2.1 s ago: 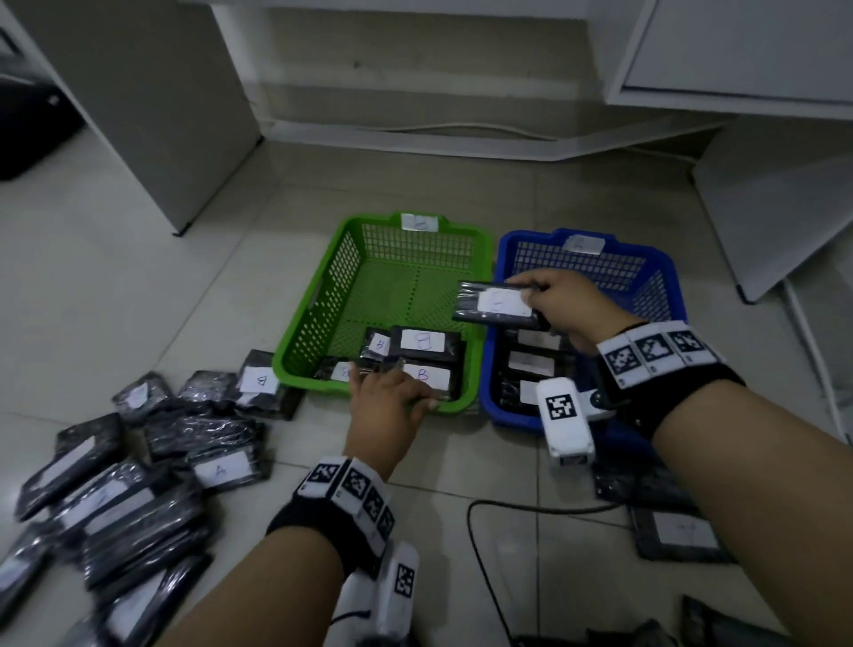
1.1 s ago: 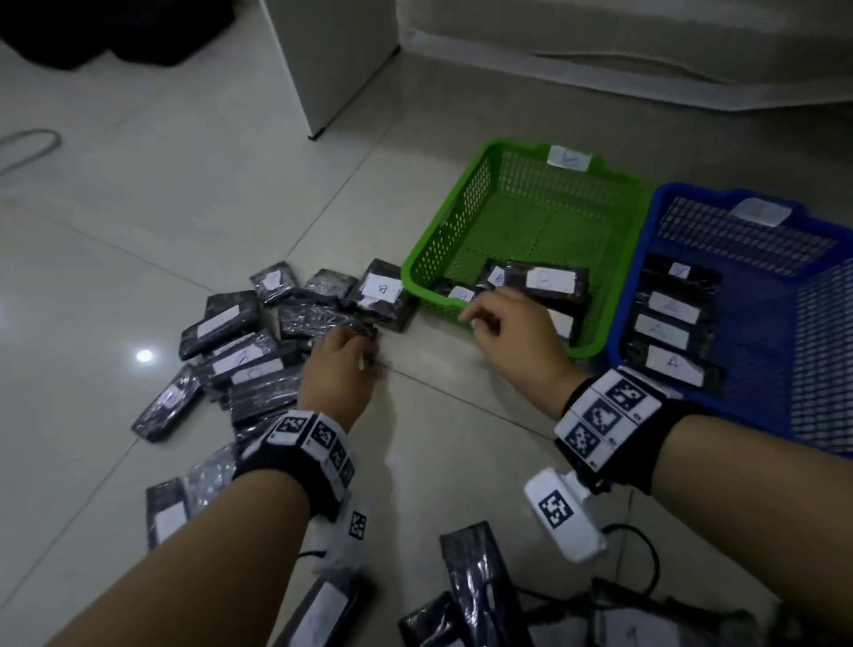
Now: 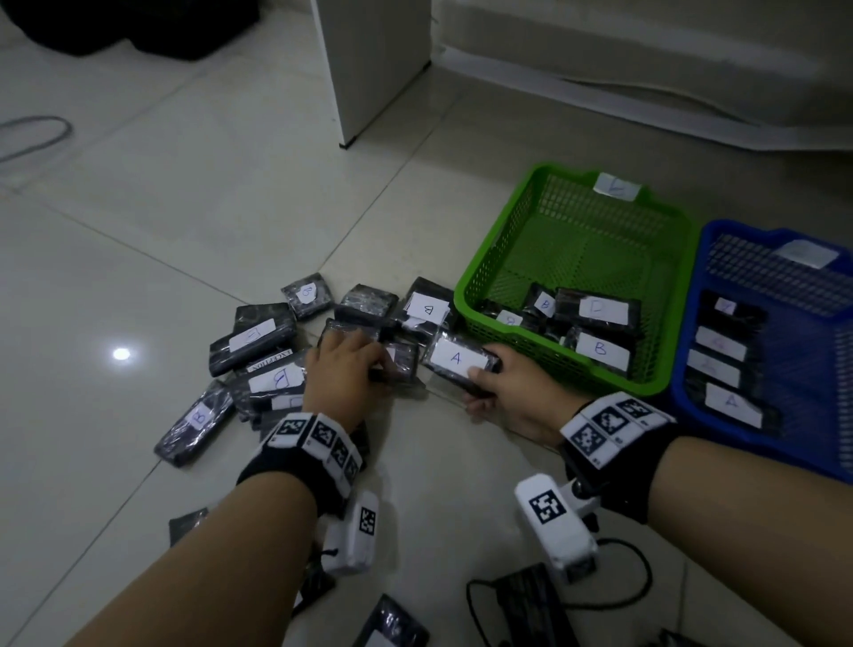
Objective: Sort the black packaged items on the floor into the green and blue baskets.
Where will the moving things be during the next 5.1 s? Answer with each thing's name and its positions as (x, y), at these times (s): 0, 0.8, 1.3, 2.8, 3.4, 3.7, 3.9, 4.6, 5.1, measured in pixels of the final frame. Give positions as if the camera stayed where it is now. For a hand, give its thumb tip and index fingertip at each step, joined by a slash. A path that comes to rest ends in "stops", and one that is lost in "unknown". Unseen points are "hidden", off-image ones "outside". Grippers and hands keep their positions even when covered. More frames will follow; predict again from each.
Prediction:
black packet labelled A: (460, 360) (586, 277) (697, 316) (728, 360) stops
black packet with white label: (392, 360) (521, 312) (578, 313) (605, 306) stops
black packet labelled A with barcode: outside outside outside outside outside (832, 535) outside (844, 404) (846, 440)
flat black packet with white label: outside outside outside outside outside outside outside (849, 433) hidden
left hand: (386, 379)/(390, 361) (519, 309)/(535, 290) (573, 316)/(586, 297) (763, 503)/(761, 500) (796, 543)/(795, 519) (762, 498)/(775, 517) (794, 486)/(818, 511) (788, 379)/(788, 360) (800, 425)/(809, 410)
right hand: (467, 368)/(464, 357) (605, 290)/(579, 288) (713, 323)/(688, 322) outside outside outside outside outside outside

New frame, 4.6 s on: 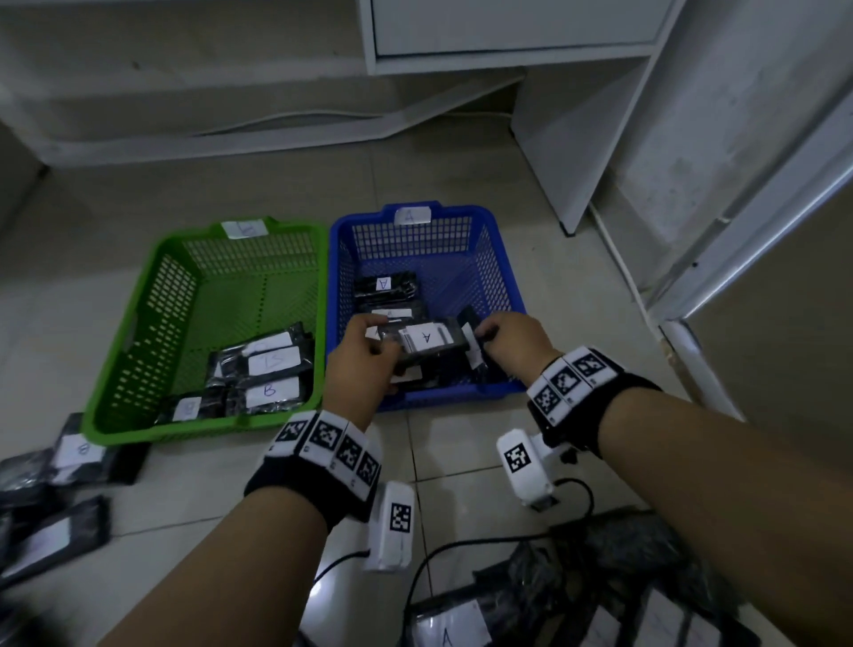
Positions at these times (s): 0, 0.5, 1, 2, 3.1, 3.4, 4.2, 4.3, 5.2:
black packet labelled A with barcode: (426, 337) (474, 349) stops
long black packet labelled A: hidden hidden hidden (575, 435) (254, 409) (174, 418) (438, 322) (446, 317) (442, 316)
black packet labelled B: hidden hidden hidden (679, 495) (302, 331) (253, 382) (225, 391) stops
long black packet labelled B: hidden hidden hidden hidden hidden hidden hidden (537, 580) (531, 563)
left hand: (390, 339)/(388, 321) (441, 357)/(449, 339) (512, 528)/(524, 529) (573, 460)/(570, 452) (241, 455)/(216, 442) (157, 459)/(129, 448) (419, 341)/(414, 324) (427, 341)/(422, 319) (522, 542)/(513, 531)
right hand: (493, 342)/(480, 335) (550, 450)/(536, 448) (601, 524)/(584, 515) (699, 487)/(660, 465) (328, 323)/(321, 313) (266, 365)/(255, 356) (541, 386)/(525, 378) (553, 395)/(530, 379) (611, 551)/(608, 521)

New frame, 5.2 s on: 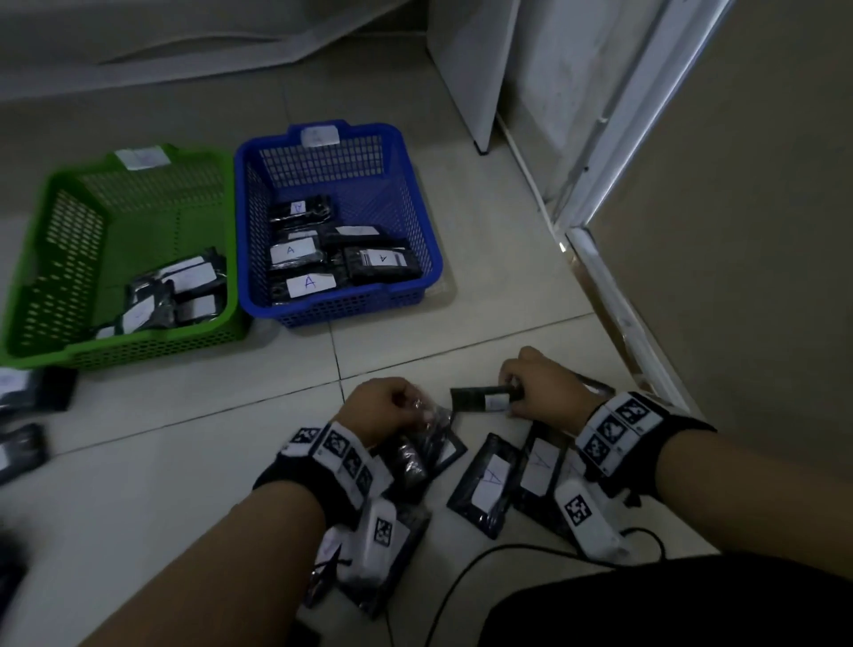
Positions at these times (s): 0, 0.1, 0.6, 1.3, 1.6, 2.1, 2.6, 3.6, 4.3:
slim black packet labelled B: (485, 399) (467, 354) (364, 270) (298, 245) (257, 228) (107, 271) (117, 269) stops
long black packet labelled B: (429, 420) (411, 409) (303, 357) (242, 309) (183, 299) (21, 333) (70, 296) (190, 243) (188, 243)
left hand: (426, 410)/(419, 403) (404, 370)/(404, 370) (296, 294)/(324, 287) (222, 302)/(228, 287) (157, 299)/(160, 279) (3, 353)/outside (61, 328)/(40, 310) (186, 237)/(140, 224) (366, 481)/(359, 429)
right hand: (504, 411)/(503, 389) (479, 375)/(485, 366) (384, 280)/(376, 273) (322, 248)/(325, 238) (273, 227)/(275, 221) (132, 261)/(128, 258) (163, 257)/(148, 245) (247, 277)/(237, 274) (406, 408)/(394, 387)

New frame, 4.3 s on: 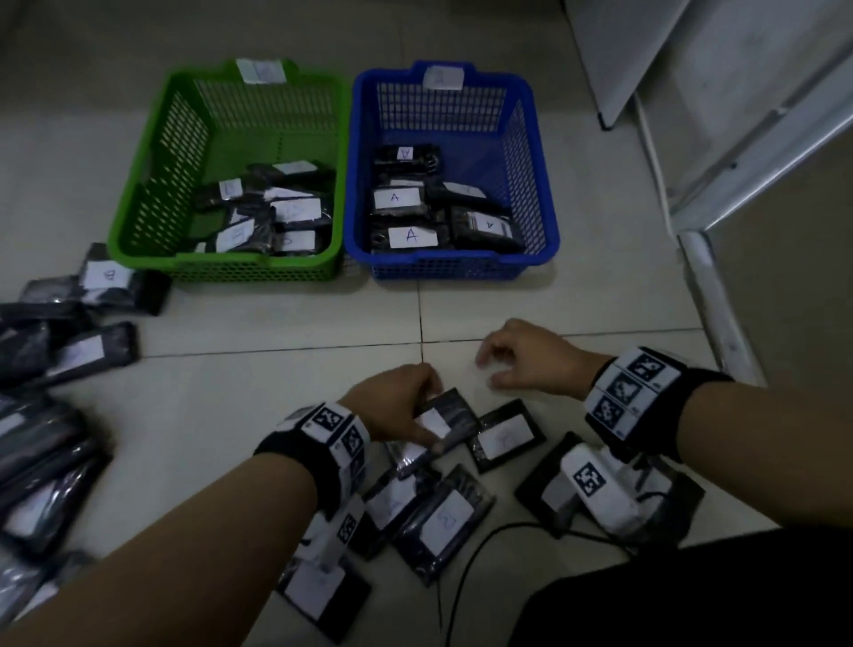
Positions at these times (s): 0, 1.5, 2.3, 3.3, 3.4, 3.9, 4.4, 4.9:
shiny black packet labelled A: (433, 427) (216, 224) (377, 180) (416, 176) stops
black packet with white label: (505, 435) (298, 166) (296, 156) stops
small black packet labelled A: hidden hidden hidden (656, 408) (654, 409) (635, 349) (527, 193) (477, 162)
black packet labelled A: hidden hidden hidden (623, 480) (627, 476) (602, 369) (464, 219) (445, 186)
left hand: (441, 451)/(436, 397) (173, 235)/(160, 208) (349, 186)/(340, 167) (637, 465)/(621, 414) (648, 493)/(622, 426) (606, 337)/(603, 345) (460, 216)/(456, 189) (437, 189)/(428, 174)
right hand: (490, 387)/(480, 363) (310, 163)/(309, 133) (480, 240)/(474, 239) (682, 447)/(674, 404) (679, 446)/(678, 403) (646, 360)/(645, 351) (555, 199)/(555, 185) (503, 168)/(494, 163)

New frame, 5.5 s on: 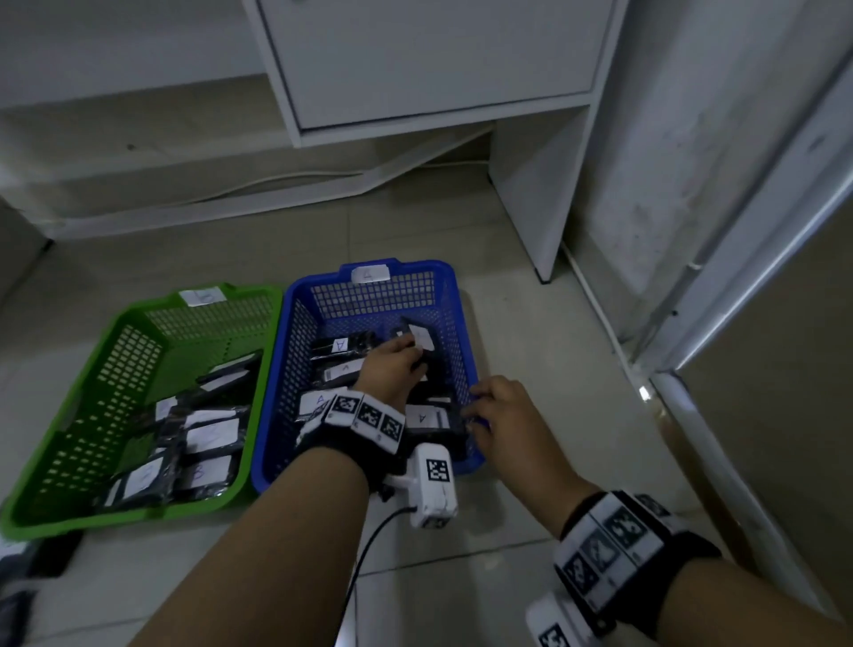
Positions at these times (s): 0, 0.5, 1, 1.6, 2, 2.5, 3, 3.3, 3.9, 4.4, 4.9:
black packet labelled A: outside outside outside outside (395, 506) (139, 434) (119, 430) (157, 425) (248, 363) (287, 342) (296, 339)
large black packet labelled A: outside outside outside outside (498, 561) (310, 395) (266, 372) (297, 367) (367, 329) (368, 316) hidden
left hand: (415, 347)/(417, 341) (425, 386)/(433, 370) outside outside/(547, 642) (371, 468)/(380, 458) (93, 422)/(121, 402) (77, 426)/(100, 410) (137, 427)/(135, 404) (239, 380)/(232, 352) (266, 360)/(263, 345) (270, 352)/(266, 341)
right hand: (477, 427)/(468, 423) (474, 431)/(465, 415) outside/(592, 554) outside (507, 550)/(509, 565) (259, 374)/(293, 390) (240, 363)/(255, 362) (283, 359)/(285, 354) (374, 324)/(367, 321) (373, 322)/(378, 305) (336, 306)/(337, 320)

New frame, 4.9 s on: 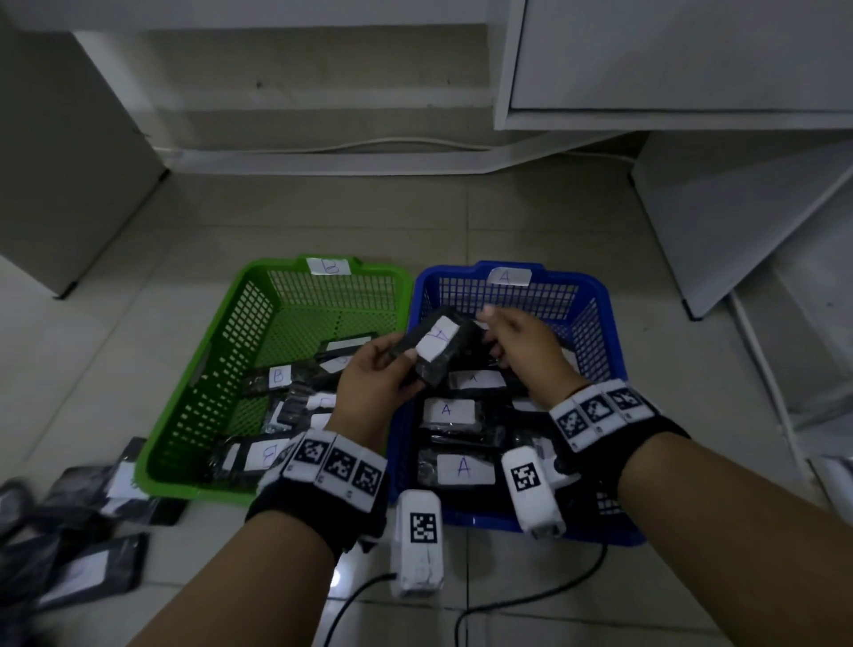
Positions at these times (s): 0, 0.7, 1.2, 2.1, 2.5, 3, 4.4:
wide black packet labelled B: (132, 483) (132, 483) (132, 483) (9, 555) outside outside (285, 321)
black packet labelled B: (80, 574) (80, 574) (80, 574) (80, 574) (80, 574) (59, 550) (348, 335)
left hand: (412, 353)/(406, 338) (251, 434)/(253, 419) (90, 544)/(66, 511) (15, 619)/outside outside outside (269, 336)/(266, 316)
right hand: (485, 313)/(477, 326) (417, 353)/(413, 329) (164, 531)/(160, 450) (122, 505)/(146, 452) (72, 593)/(97, 557) (65, 551)/(67, 530) (362, 329)/(364, 316)

